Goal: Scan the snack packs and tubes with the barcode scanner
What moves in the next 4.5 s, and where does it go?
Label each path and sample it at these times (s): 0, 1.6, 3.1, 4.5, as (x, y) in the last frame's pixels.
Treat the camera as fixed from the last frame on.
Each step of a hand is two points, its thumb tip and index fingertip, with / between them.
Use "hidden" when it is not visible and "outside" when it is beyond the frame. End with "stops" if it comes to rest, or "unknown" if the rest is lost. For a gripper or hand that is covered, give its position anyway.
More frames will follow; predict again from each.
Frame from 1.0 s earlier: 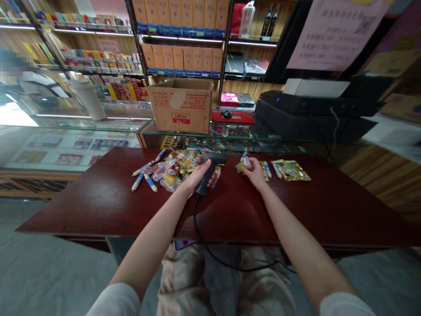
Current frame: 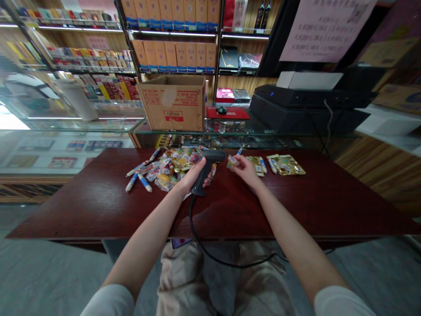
black barcode scanner: (206, 166) (186, 161) (192, 162) (205, 166)
small yellow snack pack: (233, 162) (264, 163) stops
small brown snack pack: hidden (218, 160) (242, 151) (228, 161)
left hand: (208, 155)/(212, 169) (192, 150)/(192, 164) (194, 150)/(197, 161) (207, 156)/(208, 170)
right hand: (231, 167)/(230, 159) (210, 162)/(220, 156) (243, 162)/(243, 150) (231, 161)/(228, 163)

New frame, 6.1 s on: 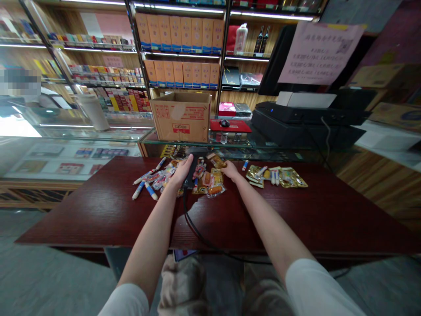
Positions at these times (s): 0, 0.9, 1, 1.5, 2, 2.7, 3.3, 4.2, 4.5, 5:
black barcode scanner: (193, 165) (207, 173) (202, 171) (191, 166) (191, 167) (201, 170) (210, 170) (194, 169) (186, 167) (187, 166)
gold foil snack pack: (218, 162) (242, 164) (253, 162) (264, 171) (266, 173) (266, 173) (266, 173) hidden hidden hidden
gold foil snack pack: (216, 178) (216, 178) (216, 178) (216, 178) (225, 174) (247, 162) (238, 166) (256, 167) (260, 172) (260, 172)
clear-wrapped orange sausage snack: (216, 190) (216, 190) (216, 190) (216, 190) (216, 190) (216, 190) (216, 190) (216, 190) (216, 190) (224, 180)
left hand: (195, 151)/(195, 165) (211, 161)/(210, 175) (208, 158)/(207, 172) (193, 153)/(192, 164) (195, 153)/(193, 166) (206, 158)/(205, 172) (214, 163)/(213, 175) (199, 156)/(199, 169) (189, 153)/(190, 165) (190, 152)/(192, 163)
right hand: (219, 170)/(221, 167) (240, 172)/(242, 165) (248, 170)/(253, 161) (244, 169)/(244, 163) (226, 173)/(228, 166) (246, 167)/(249, 166) (238, 170)/(239, 161) (256, 175)/(252, 167) (236, 172)/(233, 167) (225, 185)/(225, 180)

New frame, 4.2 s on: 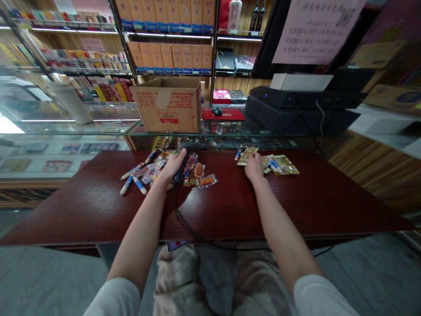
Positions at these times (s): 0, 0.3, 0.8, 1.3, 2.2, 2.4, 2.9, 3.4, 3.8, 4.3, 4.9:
black barcode scanner: (183, 162) (175, 159) (176, 159) (191, 158) (204, 163) (197, 160) (174, 158) (175, 157) (178, 157) (181, 158) (193, 158)
clear-wrapped orange sausage snack: (207, 182) (207, 182) (213, 171) (231, 156) (228, 159) (230, 155) hidden hidden hidden hidden hidden
orange-red snack pack: (199, 170) (199, 170) (199, 170) (199, 170) (199, 170) (199, 170) (199, 170) (207, 166) (224, 163) (232, 157) (231, 156)
left hand: (188, 147)/(188, 161) (177, 145)/(179, 157) (178, 143)/(181, 155) (193, 148)/(196, 162) (205, 156)/(209, 168) (198, 151)/(202, 163) (174, 141)/(179, 152) (176, 142)/(180, 154) (179, 144)/(182, 155) (183, 145)/(184, 158) (194, 149)/(199, 162)
right hand: (249, 164)/(245, 157) (228, 162)/(225, 157) (217, 175)/(217, 170) (229, 160)/(235, 158) (224, 163)/(224, 154) (231, 160)/(231, 152) (224, 162)/(223, 154) (205, 174)/(211, 168) (225, 165)/(226, 162) (230, 156)/(227, 156) (238, 149)/(234, 152)

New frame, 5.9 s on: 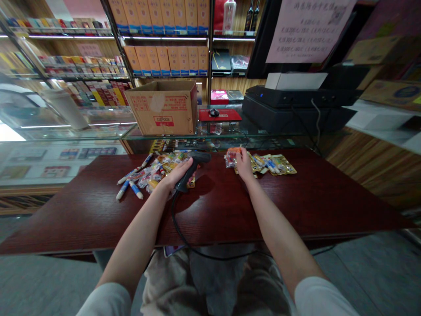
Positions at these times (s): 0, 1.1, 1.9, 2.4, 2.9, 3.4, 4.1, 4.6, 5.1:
black barcode scanner: (193, 164) (158, 165) (177, 164) (191, 163) (194, 164) (182, 163) (173, 163) (184, 164) (198, 168)
orange-red snack pack: (234, 154) (244, 159) stops
small dark red snack pack: hidden hidden (209, 161) (221, 154) (217, 159) (241, 149) (254, 157) stops
small yellow-green snack pack: hidden hidden hidden hidden hidden hidden (200, 164) (222, 154) (219, 155)
left hand: (195, 157)/(199, 167) (164, 158)/(163, 161) unknown
right hand: (237, 152)/(234, 150) (204, 165)/(203, 155) (202, 168)/(208, 152) (215, 163)/(220, 145) (212, 168)/(212, 159) (239, 156)/(241, 151) (200, 165)/(202, 163) (212, 157)/(218, 154) (218, 153)/(219, 153)

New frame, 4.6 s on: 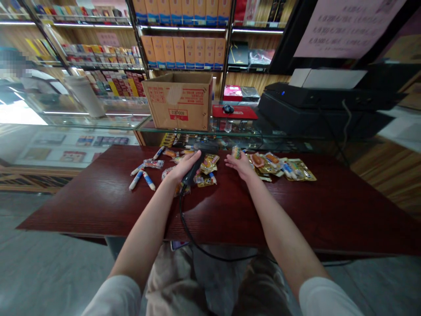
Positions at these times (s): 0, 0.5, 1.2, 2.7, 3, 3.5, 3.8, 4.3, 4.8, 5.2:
black barcode scanner: (197, 160) (211, 166) (192, 160) (204, 162) (212, 167) (220, 170) (204, 161) (185, 158) (189, 159) (194, 159)
small yellow-green snack pack: (236, 153) (233, 154) (259, 150) hidden hidden hidden hidden hidden hidden hidden
gold foil snack pack: hidden hidden (208, 161) (253, 156) (260, 160) (249, 163) (256, 162) (249, 175) (259, 179) (259, 179)
gold foil snack pack: hidden hidden hidden hidden hidden hidden hidden (209, 161) (211, 161) (233, 157)
left hand: (203, 149)/(205, 161) (220, 162)/(216, 173) (199, 148)/(201, 156) (208, 152)/(212, 163) (217, 158)/(219, 172) (224, 166)/(225, 176) (208, 152)/(211, 163) (190, 143)/(195, 154) (194, 146)/(197, 155) (199, 148)/(200, 157)
right hand: (226, 155)/(232, 153) (232, 152)/(233, 152) (257, 151)/(259, 149) (256, 146)/(256, 147) (278, 143)/(260, 142) (265, 138)/(244, 141) (253, 140)/(257, 141) (246, 157)/(249, 155) (211, 168)/(214, 162) (230, 161)/(236, 151)

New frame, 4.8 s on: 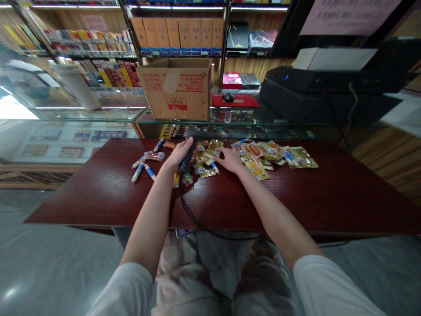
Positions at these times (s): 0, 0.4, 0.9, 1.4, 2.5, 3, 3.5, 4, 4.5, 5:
black barcode scanner: (190, 149) (195, 149) (203, 151) (209, 152) (208, 152) (193, 150) (194, 150) (197, 151) (198, 152) (201, 151)
gold foil snack pack: (213, 151) (234, 146) (243, 138) (235, 135) (232, 140) (242, 148) (260, 147) (254, 151) stops
left hand: (195, 135)/(198, 145) (200, 138)/(202, 146) (210, 141)/(210, 151) (215, 145)/(214, 158) (213, 144)/(212, 156) (198, 136)/(201, 145) (199, 136)/(201, 144) (201, 137)/(202, 146) (203, 138)/(203, 147) (206, 139)/(207, 149)
right hand: (213, 158)/(215, 152) (231, 150)/(237, 140) (239, 147)/(242, 139) (231, 145)/(233, 141) (231, 143)/(233, 149) (249, 143)/(256, 132) (238, 150)/(240, 147) (220, 156)/(225, 151) (224, 159)/(224, 156) (226, 150)/(230, 150)

